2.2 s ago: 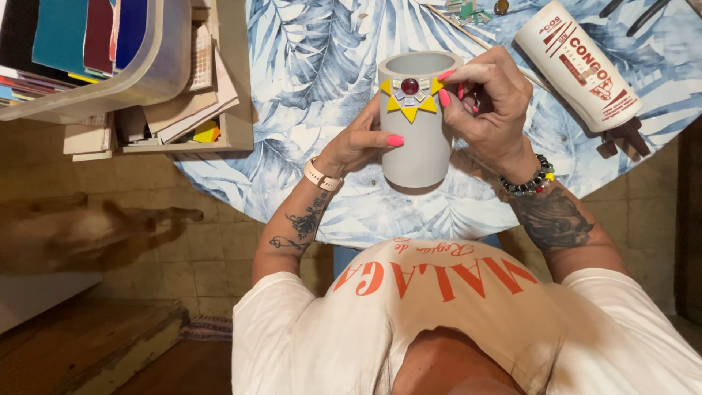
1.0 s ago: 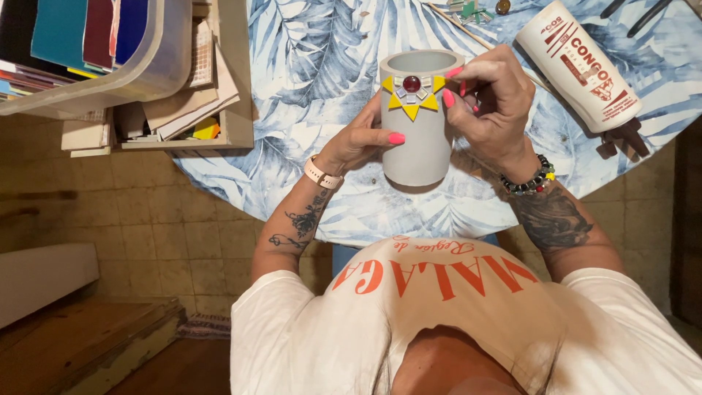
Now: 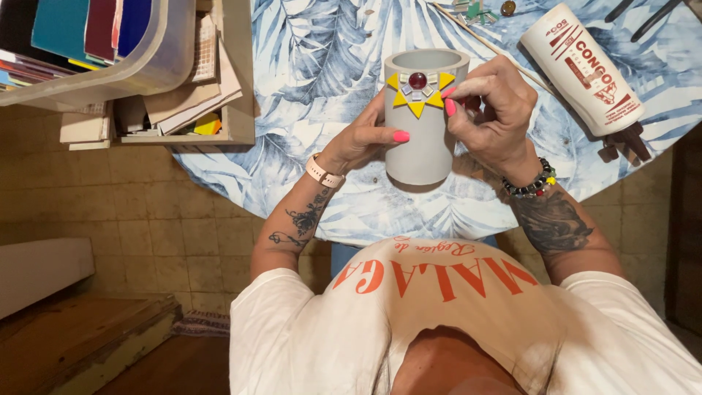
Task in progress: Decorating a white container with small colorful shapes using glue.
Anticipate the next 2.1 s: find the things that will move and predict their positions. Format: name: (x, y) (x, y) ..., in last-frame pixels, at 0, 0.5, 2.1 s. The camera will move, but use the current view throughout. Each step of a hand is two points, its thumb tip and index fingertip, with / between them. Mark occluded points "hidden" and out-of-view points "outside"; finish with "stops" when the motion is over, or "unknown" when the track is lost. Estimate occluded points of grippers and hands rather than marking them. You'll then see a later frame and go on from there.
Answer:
white cylindrical container: (420, 118) (420, 115) (400, 157)
left hand: (406, 134)/(418, 85) (411, 131)/(415, 72) (421, 191)/(367, 141)
right hand: (451, 96)/(453, 93) (452, 112)/(446, 98) (404, 209)/(442, 135)

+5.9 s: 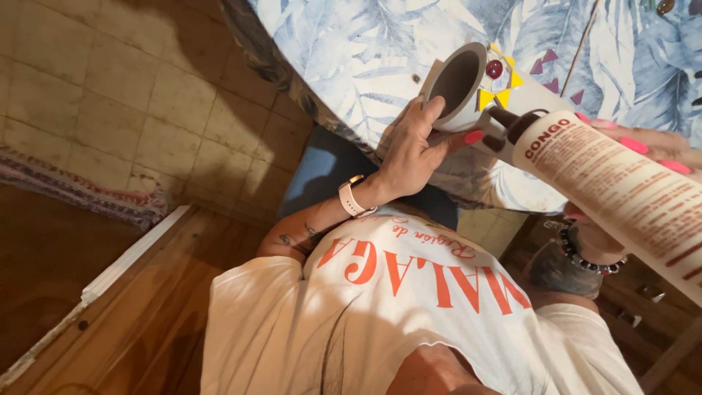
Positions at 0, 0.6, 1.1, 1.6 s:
white cylindrical container: (502, 101) (502, 110) (496, 111) (492, 118)
Congo glue bottle: hidden (630, 176) (621, 170) (615, 176)
left hand: (467, 139)/(446, 109) (461, 141)/(446, 117) (460, 142)/(451, 113) (457, 151)/(453, 108)

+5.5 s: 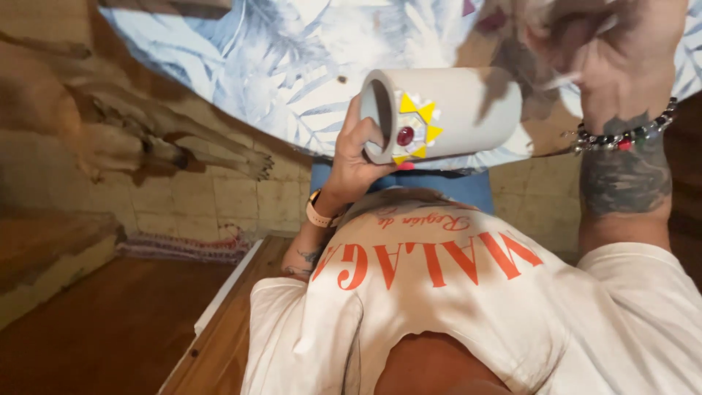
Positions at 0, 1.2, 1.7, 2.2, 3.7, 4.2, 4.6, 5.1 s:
white cylindrical container: (441, 113) (496, 92) (490, 80) stops
Congo glue bottle: (543, 38) (679, 12) stops
purple triangle tile: hidden hidden (461, 109) (453, 102) stops
left hand: (406, 161)/(382, 146) (452, 124)/(442, 103) (445, 118)/(428, 112) (449, 123)/(422, 122) (450, 124)/(437, 110) (450, 124)/(438, 109) (450, 124)/(441, 101) (450, 125)/(444, 99)

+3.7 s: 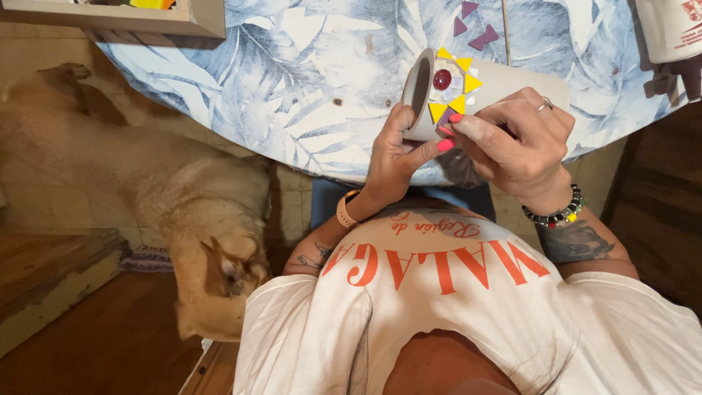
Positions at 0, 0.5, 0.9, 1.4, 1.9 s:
right hand: (444, 122)/(453, 116) (446, 125)/(453, 116) (447, 125)/(458, 120) (451, 124)/(460, 120) (450, 133)/(471, 117)

